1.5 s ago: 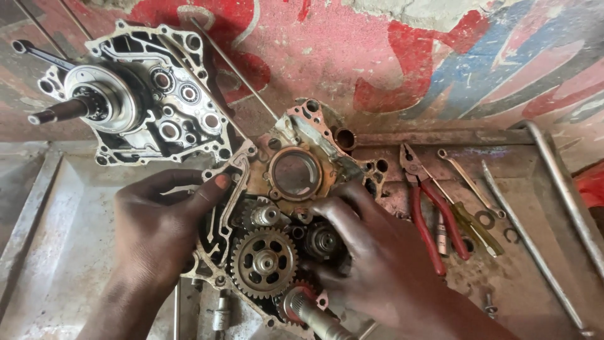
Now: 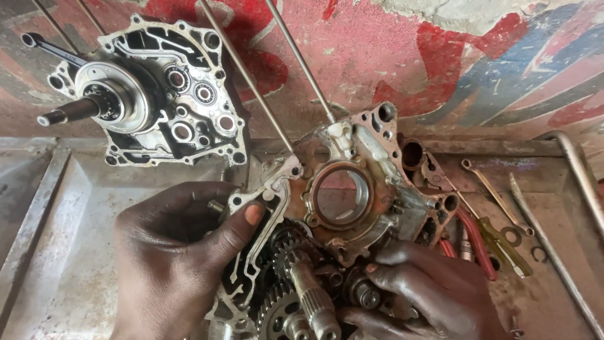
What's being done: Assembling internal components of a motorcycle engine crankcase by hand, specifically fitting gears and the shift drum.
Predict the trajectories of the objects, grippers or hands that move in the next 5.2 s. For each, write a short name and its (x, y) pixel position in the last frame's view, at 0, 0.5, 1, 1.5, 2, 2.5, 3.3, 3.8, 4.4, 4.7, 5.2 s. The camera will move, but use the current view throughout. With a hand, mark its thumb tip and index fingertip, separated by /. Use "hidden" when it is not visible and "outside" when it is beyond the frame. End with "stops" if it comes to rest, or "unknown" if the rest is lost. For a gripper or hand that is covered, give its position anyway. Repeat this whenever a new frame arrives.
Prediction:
crankcase half with transmission gears: (319, 241) (312, 243) (307, 237) (309, 237) (315, 236) (314, 232) stops
dark cylindrical shift drum: (364, 291) (358, 279) (351, 265) (355, 259) (358, 262) (352, 261) (359, 260) (341, 262) hidden hidden hidden
left hand: (260, 210)/(244, 199) (255, 197)/(239, 196) (252, 187)/(240, 187) (260, 183)/(243, 194) stops
right hand: (342, 310)/(371, 279) (336, 306)/(374, 272) (351, 295)/(350, 243) (355, 293)/(351, 249) (359, 295)/(345, 239) (321, 278)/(334, 236) (350, 289)/(349, 242) (359, 267)/(315, 221) (344, 252)/(318, 233) (359, 258)/(316, 226) (352, 245)/(322, 223)

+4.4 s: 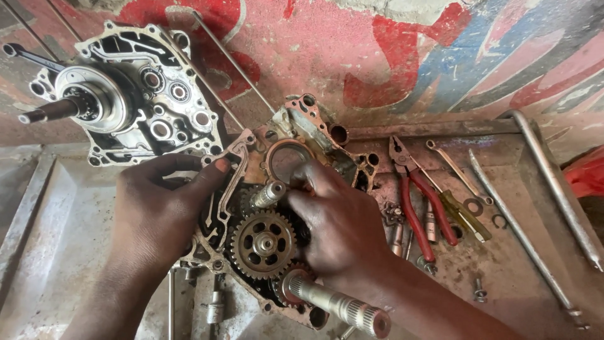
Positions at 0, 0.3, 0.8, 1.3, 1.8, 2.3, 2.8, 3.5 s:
right hand: (308, 224)/(283, 207) (323, 228)/(280, 200) (318, 219)/(288, 200) (293, 252)/(289, 215) (327, 259)/(299, 204) (282, 273)/(277, 200) (327, 215)/(278, 198) (314, 220)/(282, 201)

